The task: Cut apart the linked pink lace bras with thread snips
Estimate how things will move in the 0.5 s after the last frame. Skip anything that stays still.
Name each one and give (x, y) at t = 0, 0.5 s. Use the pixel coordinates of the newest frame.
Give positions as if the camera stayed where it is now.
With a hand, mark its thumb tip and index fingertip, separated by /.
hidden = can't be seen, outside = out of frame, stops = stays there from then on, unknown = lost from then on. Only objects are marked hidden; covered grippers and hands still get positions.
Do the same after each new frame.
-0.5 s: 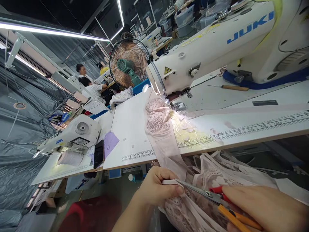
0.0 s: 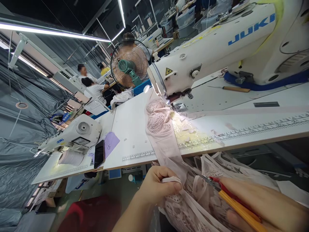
pink lace bra: (186, 211) (179, 209)
left hand: (184, 187)/(180, 189) (181, 179)/(180, 184)

